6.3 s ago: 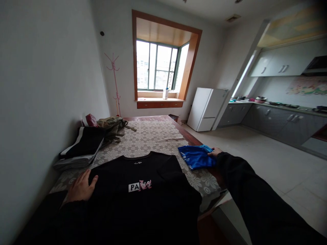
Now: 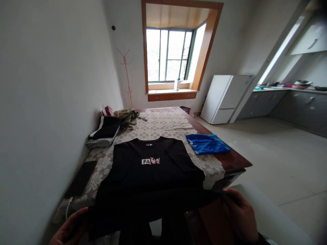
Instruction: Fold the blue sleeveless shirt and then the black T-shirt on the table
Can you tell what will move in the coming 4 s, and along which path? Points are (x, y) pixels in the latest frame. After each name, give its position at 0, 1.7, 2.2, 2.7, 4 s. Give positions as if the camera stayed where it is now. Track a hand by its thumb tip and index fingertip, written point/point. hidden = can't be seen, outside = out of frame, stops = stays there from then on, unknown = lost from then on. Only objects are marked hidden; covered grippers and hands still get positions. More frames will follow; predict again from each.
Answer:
black T-shirt: (152, 176) hidden hidden (153, 173) (153, 162)

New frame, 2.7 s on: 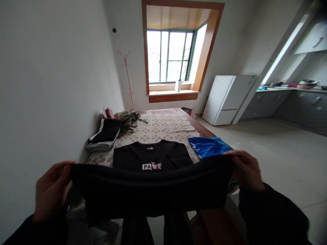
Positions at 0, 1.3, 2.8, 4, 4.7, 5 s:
black T-shirt: (153, 182) (154, 166) (155, 167) (153, 166) (154, 169) (152, 169)
left hand: (71, 165)/(73, 163) (120, 149)/(122, 146) (117, 149)/(119, 145) (117, 150)/(118, 146) (118, 150)/(119, 147) (117, 153)/(118, 149)

